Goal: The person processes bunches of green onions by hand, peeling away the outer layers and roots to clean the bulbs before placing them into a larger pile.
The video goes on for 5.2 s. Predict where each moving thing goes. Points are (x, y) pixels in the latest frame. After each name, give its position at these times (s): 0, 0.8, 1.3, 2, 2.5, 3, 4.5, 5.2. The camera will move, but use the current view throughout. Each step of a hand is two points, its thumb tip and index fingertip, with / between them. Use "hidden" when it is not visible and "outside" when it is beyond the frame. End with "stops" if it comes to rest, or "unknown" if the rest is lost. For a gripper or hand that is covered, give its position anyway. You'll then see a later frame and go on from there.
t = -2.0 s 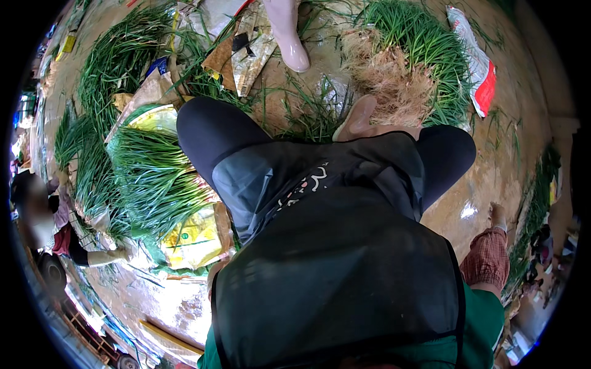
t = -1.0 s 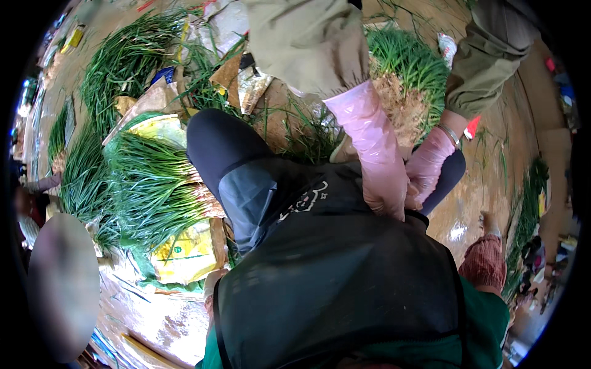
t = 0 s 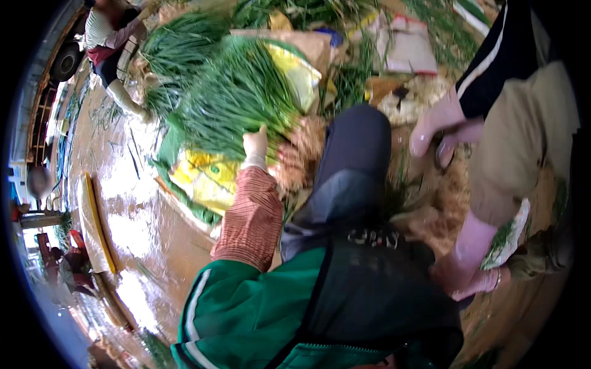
large pile of green onions: (452, 198) (452, 198) (452, 198) (452, 198) (452, 198) (452, 198) (452, 198) (477, 217)
left hand: (264, 138)/(257, 134) (290, 123)/(290, 121) (278, 133)/(281, 134) (253, 94)/(256, 87) (277, 82)/(283, 73) (477, 152)/(485, 145) (455, 144)/(462, 143) (475, 151)/(470, 141)
right hand: (448, 326)/(445, 328) (455, 307)/(453, 308) (416, 337)/(417, 336) (399, 337)/(402, 334) (395, 336)/(397, 334) (405, 329)/(405, 329) (420, 297)/(421, 297) (424, 309)/(424, 306)

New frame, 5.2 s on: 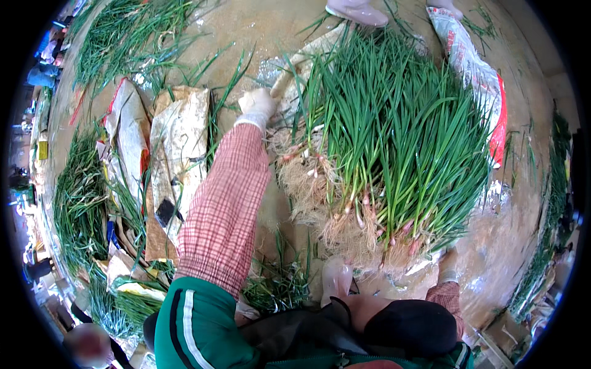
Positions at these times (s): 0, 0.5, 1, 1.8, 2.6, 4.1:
large pile of green onions: (388, 148) (403, 149) (219, 177) (191, 214) (176, 253) (176, 253)
stained white woven sack: (297, 78) (328, 87) (149, 220) (162, 277) (169, 293) (169, 293)
left hand: (284, 99)/(268, 97) (310, 142)/(309, 128) (211, 248)/(205, 234) (218, 286)/(193, 284) (261, 280)/(262, 271) (229, 272)/(232, 269)
right hand: (451, 244)/(448, 239) (453, 198)/(448, 196) (310, 115)/(303, 108) (252, 228)/(251, 204) (268, 222)/(268, 212) (219, 253)/(223, 245)

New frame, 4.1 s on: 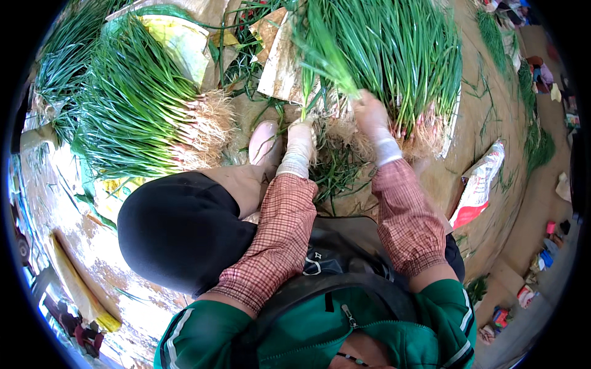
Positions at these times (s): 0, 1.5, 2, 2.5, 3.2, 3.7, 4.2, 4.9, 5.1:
bunch of green onions: (307, 92) (323, 91) (306, 86) (313, 85) (323, 82) (328, 84) (346, 102) (372, 108) (363, 107)
left hand: (311, 117)/(316, 118) (335, 111)/(341, 111) (318, 122)/(313, 121) (327, 124)/(318, 126) (342, 118)/(344, 114) (345, 118)/(351, 117) (368, 129)/(378, 129) (400, 134)/(405, 127) (387, 132)/(394, 132)
right hand: (354, 98)/(355, 98) (387, 120)/(385, 118) (384, 119)/(383, 113) (378, 119)/(377, 119) (367, 100)/(377, 102) (441, 97)/(424, 92) (380, 152)/(376, 143) (430, 157)/(437, 133) (432, 161)/(421, 134)

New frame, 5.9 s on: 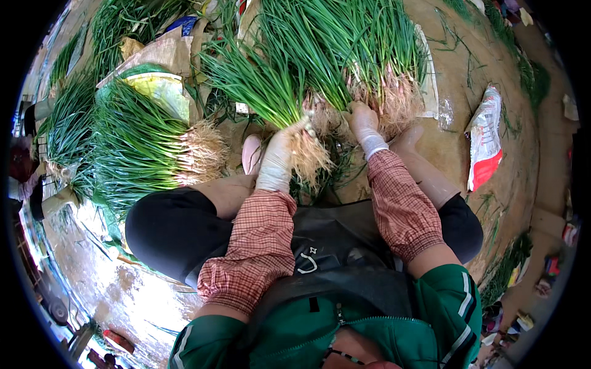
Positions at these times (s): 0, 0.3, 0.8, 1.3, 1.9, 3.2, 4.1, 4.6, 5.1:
left hand: (304, 117)/(312, 116) (312, 131)/(314, 130) (312, 129)/(316, 128) (307, 128)/(310, 125) (305, 124)/(307, 124) (304, 132)/(311, 125) (301, 122)/(310, 122) (297, 122)/(307, 117) (302, 128)/(310, 123)
right hand: (347, 109)/(352, 110) (352, 114)/(355, 112) (350, 117)/(349, 114) (336, 104)/(334, 103) (331, 115)/(330, 120) (357, 143)/(362, 141) (385, 72)/(387, 72) (410, 54)/(402, 50) (370, 55)/(376, 55)

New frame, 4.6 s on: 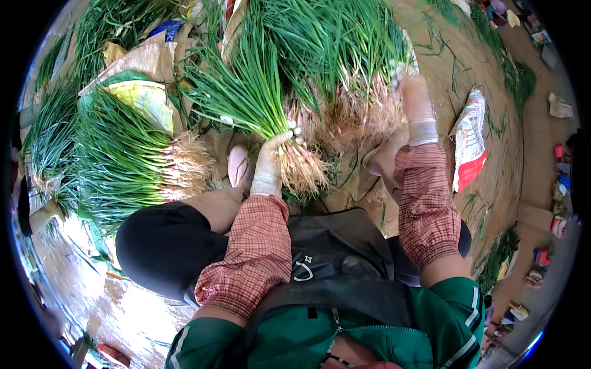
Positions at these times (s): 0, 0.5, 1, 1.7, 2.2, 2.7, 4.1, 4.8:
bunch of green onions: (263, 106) (261, 111) (265, 115) (265, 108) (245, 98) (248, 103) (250, 117) (273, 95)
left hand: (289, 133)/(298, 128) (293, 140)/(301, 134) (291, 134)/(304, 131) (304, 133)/(306, 128) (279, 128)/(289, 119) (268, 146)/(279, 133) (269, 138)/(285, 129) (299, 124)/(309, 122)
right hand: (405, 65)/(397, 61) (363, 64)/(368, 63) (302, 94)/(300, 96) (291, 93)/(297, 87) (361, 113)/(361, 107) (337, 4)/(333, 5) (297, 133)/(298, 133) (380, 94)/(381, 90)

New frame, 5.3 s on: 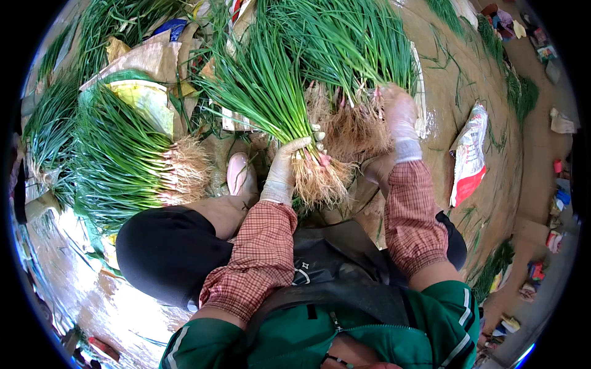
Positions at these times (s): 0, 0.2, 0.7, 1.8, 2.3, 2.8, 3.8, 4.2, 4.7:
bunch of green onions: (279, 106) (282, 107) (294, 99) (282, 105) (272, 107) (277, 108) stops
left hand: (308, 139)/(317, 130) (309, 138)/(318, 133) (317, 133)/(329, 122) (289, 135)/(309, 124) (288, 137)/(306, 129) (296, 149)/(313, 148) (291, 137)/(309, 135) (293, 136)/(310, 139) (297, 138)/(308, 132)
right hand: (382, 91)/(387, 90) (387, 87)/(390, 86) (404, 87)/(398, 84) (347, 113)/(343, 117) (320, 109)/(315, 112) (329, 43)/(328, 43) (369, 76)/(374, 77) (371, 67)/(380, 68) (362, 83)/(368, 84)

